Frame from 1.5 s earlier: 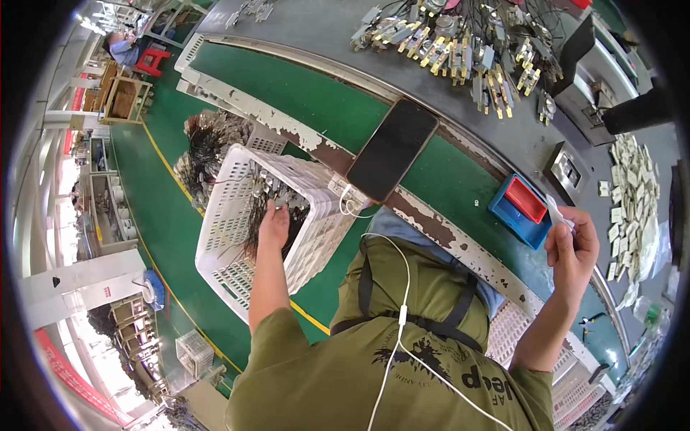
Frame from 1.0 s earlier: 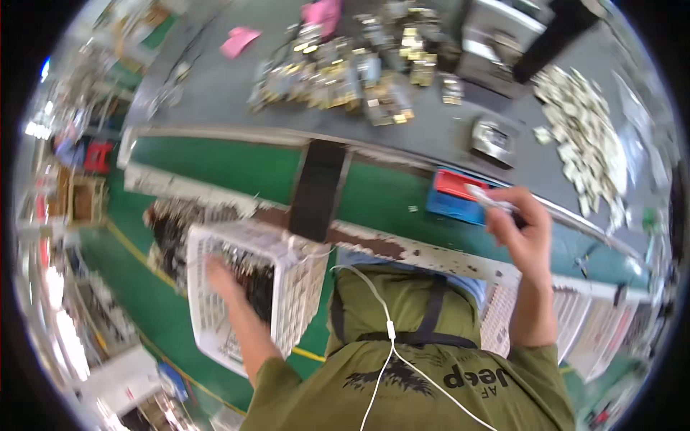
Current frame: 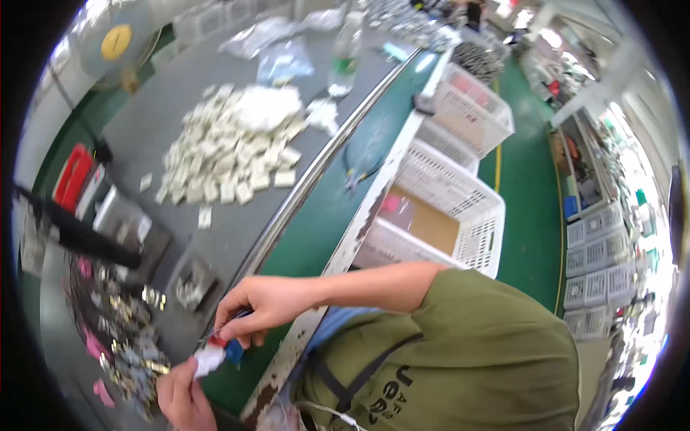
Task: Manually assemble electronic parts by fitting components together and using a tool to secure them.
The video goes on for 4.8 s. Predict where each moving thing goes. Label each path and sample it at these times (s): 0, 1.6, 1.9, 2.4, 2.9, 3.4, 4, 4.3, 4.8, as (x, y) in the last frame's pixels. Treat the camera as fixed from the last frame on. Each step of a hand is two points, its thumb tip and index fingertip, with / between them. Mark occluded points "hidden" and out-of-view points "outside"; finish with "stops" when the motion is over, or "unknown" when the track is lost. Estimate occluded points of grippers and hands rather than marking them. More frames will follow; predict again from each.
white cloth wipe: (209, 357) (217, 340) (216, 340) (213, 332) (208, 328) (207, 326) (190, 341) (190, 350) (192, 348)
small blue-handled screwdriver: (229, 321) (215, 309) (217, 311) (222, 325) (227, 338) (225, 309) (197, 312) (197, 317) (197, 324)
left hand: (190, 380)/(188, 366) (214, 353)/(202, 337) (212, 355)/(199, 336) (208, 347)/(204, 341) (208, 340)/(206, 337) (211, 339)/(199, 330) (185, 358)/(177, 358) (183, 365)/(168, 358) (195, 358)/(178, 351)
right hand: (227, 337)/(223, 335) (213, 331)/(216, 330) (219, 336)/(224, 334) (225, 329)/(216, 326) (229, 321)/(213, 324) (223, 320)/(214, 317) (197, 328)/(203, 322) (198, 331)/(203, 324) (196, 342)/(197, 330)

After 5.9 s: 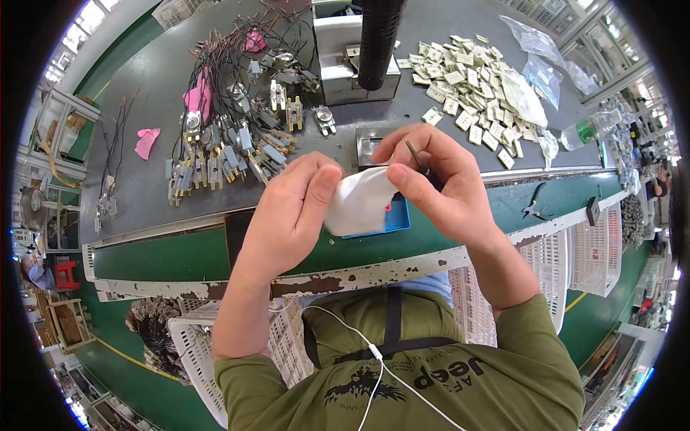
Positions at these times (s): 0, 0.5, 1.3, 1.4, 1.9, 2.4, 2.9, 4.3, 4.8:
white cloth wipe: (359, 201) (362, 194) (328, 191) (321, 197) (316, 203) (328, 168) (310, 178) (311, 181) (294, 175)
small blue-handled screwdriver: (424, 168) (435, 148) (398, 166) (393, 168) (373, 178) (405, 144) (396, 161) (384, 158) (324, 218)
left hand: (339, 184)/(332, 189) (328, 172)/(329, 176) (298, 143)/(298, 178) (311, 148)/(304, 175) (329, 164)/(312, 167) (312, 200)/(298, 178) (287, 153)/(287, 157) (298, 142)/(283, 138) (296, 139)/(285, 130)
right hand: (392, 175)/(400, 168) (405, 162)/(412, 158) (388, 170)/(389, 179) (379, 171)/(374, 165) (343, 201)/(347, 185) (359, 151)/(373, 146) (367, 174)/(361, 142) (356, 161)/(368, 165) (335, 234)/(300, 205)

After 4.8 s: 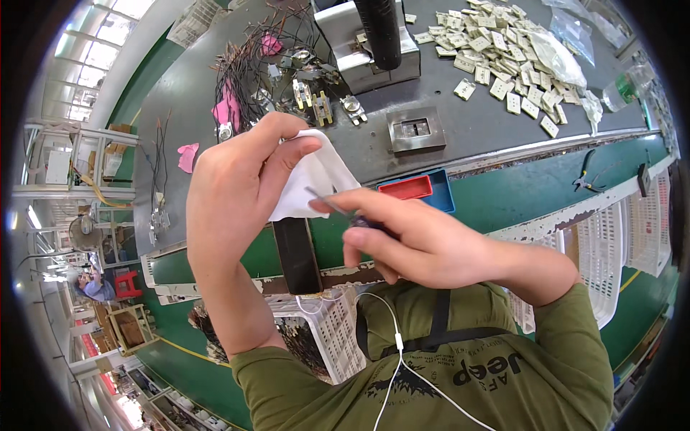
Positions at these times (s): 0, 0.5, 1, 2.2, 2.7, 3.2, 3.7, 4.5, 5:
white cloth wipe: (315, 179) (318, 179) (336, 181) (355, 171) (366, 192) (377, 185) (394, 178) (402, 181) (416, 181)
small blue-handled screwdriver: (350, 217) (337, 214) hidden (376, 204) (391, 201) (405, 199) hidden hidden (454, 175)
electrical component with brass terminals and black wire: hidden hidden hidden hidden hidden hidden hidden (242, 161) (321, 294)
left hand: (310, 144)/(299, 136) (309, 144)/(299, 136) (335, 203)/(336, 173) (362, 190)/(335, 160) (342, 199)/(344, 185) (349, 184)/(356, 175) (285, 145)/(271, 132) (219, 168)/(240, 151) (316, 317)/(283, 230)
right hand: (361, 233)/(327, 206) (336, 229)/(316, 219) (343, 209)/(327, 182) (375, 171)/(358, 157) (361, 196)/(361, 183) (380, 205)/(373, 182) (402, 180)/(398, 174) (410, 179)/(408, 178) (427, 183)/(428, 177)

